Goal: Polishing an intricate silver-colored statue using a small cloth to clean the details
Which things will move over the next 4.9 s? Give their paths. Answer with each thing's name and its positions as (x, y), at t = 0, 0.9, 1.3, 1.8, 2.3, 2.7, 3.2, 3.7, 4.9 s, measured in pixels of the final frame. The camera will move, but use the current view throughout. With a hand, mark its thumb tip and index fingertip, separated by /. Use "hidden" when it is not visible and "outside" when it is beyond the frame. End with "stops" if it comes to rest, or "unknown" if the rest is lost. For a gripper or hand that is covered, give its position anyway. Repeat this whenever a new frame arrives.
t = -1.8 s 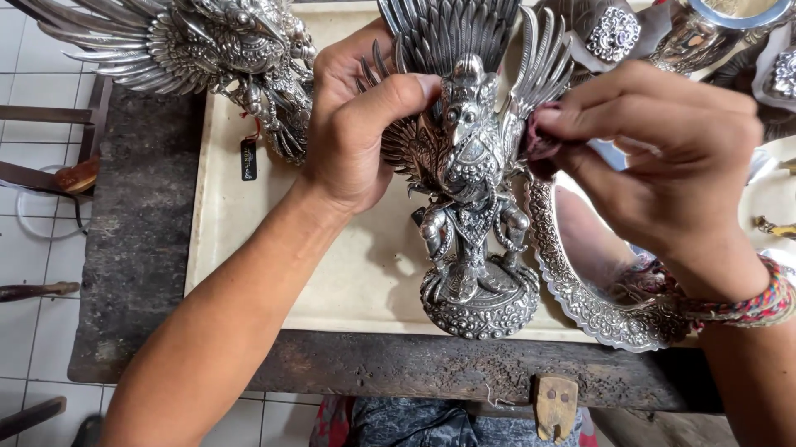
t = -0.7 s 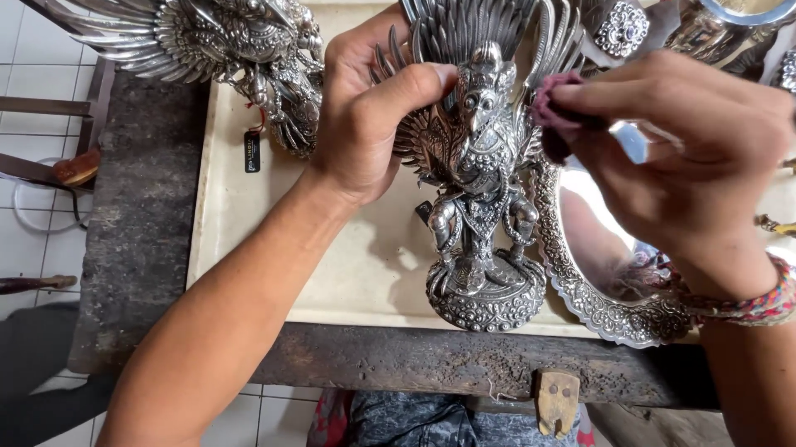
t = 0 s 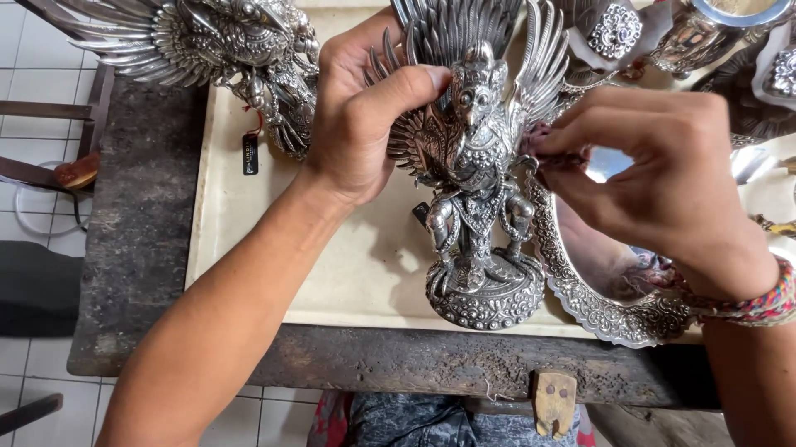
small maroon polishing cloth: (552, 147) (549, 93) (565, 56) (567, 79) (544, 121) (541, 134) (551, 102) (539, 55) (542, 92)
right hand: (521, 156)/(535, 151) (552, 61)/(561, 78) (562, 40)/(581, 56) (549, 74)/(560, 64) (525, 121)/(552, 127) (540, 133)/(546, 139) (537, 92)/(559, 95) (552, 39)/(526, 48) (538, 80)/(531, 93)

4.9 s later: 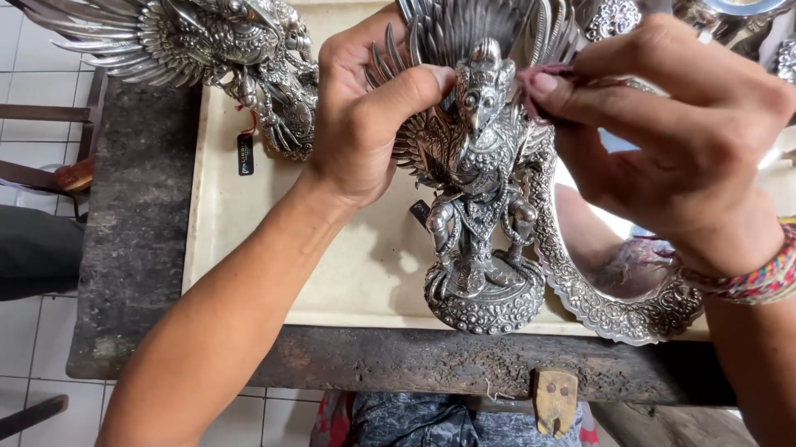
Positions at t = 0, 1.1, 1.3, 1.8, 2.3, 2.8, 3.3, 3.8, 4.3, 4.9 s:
silver winged Garuda statue: (480, 163) (475, 161) (480, 163) (476, 161) (479, 161) (471, 159) (463, 159) (455, 161) (458, 161) (462, 164)
small maroon polishing cloth: (537, 89) (538, 98) (572, 55) (547, 80) (548, 113) (573, 87) (544, 138) (622, 82) (646, 66) (609, 101)
left hand: (449, 75)/(430, 86) (440, 79)/(432, 84) (444, 80)/(435, 86) (439, 80)/(428, 87) (437, 78)/(429, 81) (431, 78)/(428, 77) (418, 82)/(424, 69) (415, 79)/(431, 54) (416, 78)/(430, 59) (415, 81)/(422, 67)
right hand: (533, 78)/(527, 91) (524, 95)/(538, 106) (550, 46)/(562, 57) (536, 72)/(554, 94) (534, 104)/(553, 113) (559, 84)/(573, 84) (510, 152)/(559, 141) (580, 95)/(632, 84) (601, 99)/(657, 64) (577, 99)/(615, 102)

